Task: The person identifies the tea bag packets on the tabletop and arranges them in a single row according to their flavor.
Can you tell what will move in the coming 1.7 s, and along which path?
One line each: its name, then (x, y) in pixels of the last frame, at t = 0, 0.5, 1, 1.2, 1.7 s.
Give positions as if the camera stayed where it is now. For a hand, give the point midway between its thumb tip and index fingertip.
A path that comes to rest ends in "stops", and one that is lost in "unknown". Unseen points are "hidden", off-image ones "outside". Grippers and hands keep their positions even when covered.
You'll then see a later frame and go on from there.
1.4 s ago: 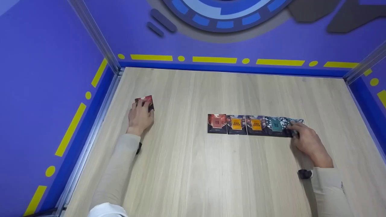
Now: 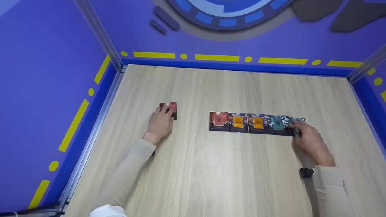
red tea bag packet: (168, 110) (182, 114) (195, 118) (199, 119) (201, 119)
left hand: (176, 116) (189, 120) (202, 123) (205, 123) (208, 125)

